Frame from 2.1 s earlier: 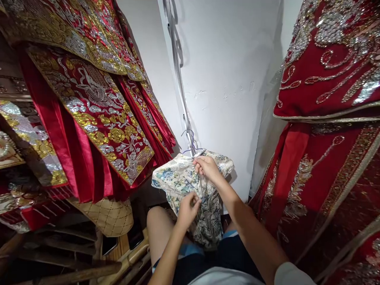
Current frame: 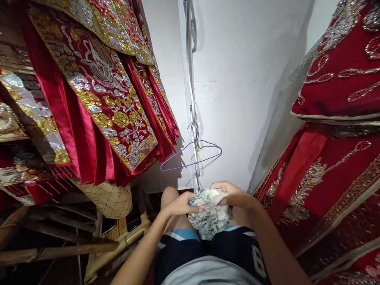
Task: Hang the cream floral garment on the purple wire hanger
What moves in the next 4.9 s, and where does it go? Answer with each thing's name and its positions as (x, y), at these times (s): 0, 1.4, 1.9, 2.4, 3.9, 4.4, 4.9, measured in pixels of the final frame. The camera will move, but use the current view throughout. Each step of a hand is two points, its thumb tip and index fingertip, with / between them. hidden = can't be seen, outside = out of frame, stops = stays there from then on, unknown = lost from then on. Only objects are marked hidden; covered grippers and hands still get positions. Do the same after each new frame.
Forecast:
cream floral garment: (209, 212) (204, 190) (211, 187) (207, 186) (189, 194) (185, 188) (188, 189)
purple wire hanger: (192, 155) (192, 155) (198, 145) (204, 138) hidden (197, 147) (197, 147)
left hand: (204, 213)/(201, 209) (176, 151)/(181, 150) (176, 155)/(171, 152) (173, 146)/(174, 147) unknown
right hand: (213, 206)/(209, 200) (233, 160)/(232, 153) unknown

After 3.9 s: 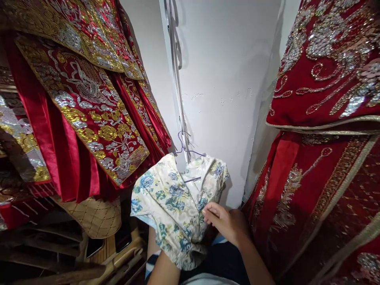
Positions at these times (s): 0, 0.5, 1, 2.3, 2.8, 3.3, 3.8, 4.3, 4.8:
cream floral garment: (178, 206) (175, 199) (179, 200) (186, 191) (179, 199) (204, 201) (207, 224) (202, 219) (183, 202)
right hand: (204, 212)/(203, 218) (189, 212)/(195, 222) (200, 209)/(203, 220) (185, 161)/(184, 168) (192, 185)/(192, 193) (198, 216)/(201, 226) (205, 192)/(206, 201) (218, 182)/(217, 186) (205, 170)/(199, 164)

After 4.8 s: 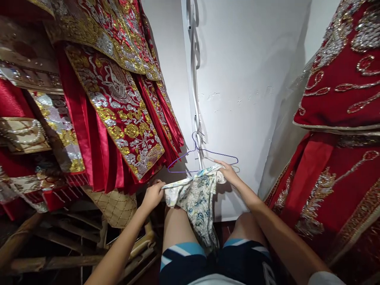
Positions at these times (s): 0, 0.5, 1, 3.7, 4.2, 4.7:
cream floral garment: (197, 199) (198, 200) (192, 202) hidden (173, 225) (209, 185)
purple wire hanger: (201, 159) (201, 159) (201, 159) hidden (186, 180) (223, 143)
left hand: (162, 189)/(167, 191) (162, 175)/(167, 170) (155, 174)/(158, 176) unknown
right hand: (219, 169)/(213, 163) (220, 174)/(221, 178) (221, 175)/(222, 178) (210, 179)/(205, 173) (223, 179)/(221, 184) (251, 159)/(248, 162)

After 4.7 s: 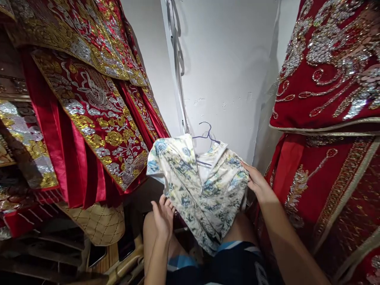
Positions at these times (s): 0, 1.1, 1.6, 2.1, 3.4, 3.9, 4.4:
cream floral garment: (199, 190) (185, 204) (189, 195) (189, 199) (202, 202) (207, 226) (201, 220)
purple wire hanger: (205, 149) (188, 162) stops
left hand: (155, 198)/(169, 190) (188, 221)/(181, 213) (192, 221)/(190, 217) (187, 217)/(193, 220) (176, 198)/(176, 201) (207, 202)/(209, 202) (181, 230)/(175, 230)
right hand: (238, 162)/(236, 164) (190, 204)/(195, 212) (189, 213)/(191, 225) (196, 164)/(199, 168) (218, 194)/(215, 201) (206, 194)/(197, 201) (207, 187)/(208, 186)

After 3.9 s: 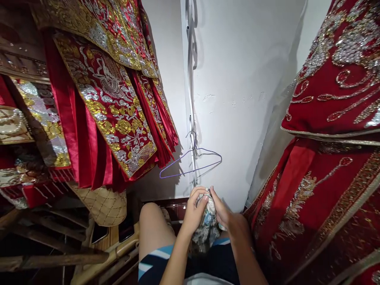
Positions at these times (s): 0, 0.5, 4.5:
cream floral garment: (205, 220) (200, 214) (186, 197)
left hand: (208, 197)/(209, 197) (180, 221)/(174, 220) (176, 207)/(166, 204)
right hand: (207, 190)/(197, 196) (208, 183)/(210, 182) (200, 207)/(209, 217)

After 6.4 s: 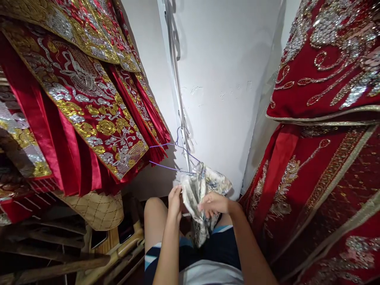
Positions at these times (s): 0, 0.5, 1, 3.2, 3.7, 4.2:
cream floral garment: (201, 198) (202, 211) (201, 208) (192, 187) (195, 187) (197, 186)
purple wire hanger: (176, 158) (176, 158) (176, 158) (179, 143) (189, 145) (198, 146)
left hand: (184, 186)/(184, 188) (200, 189)/(202, 181) unknown
right hand: (198, 205)/(201, 211) (201, 183)/(194, 187) (209, 181)/(207, 177) (223, 144)/(210, 147) (201, 172)/(197, 166) (236, 158)/(233, 160)

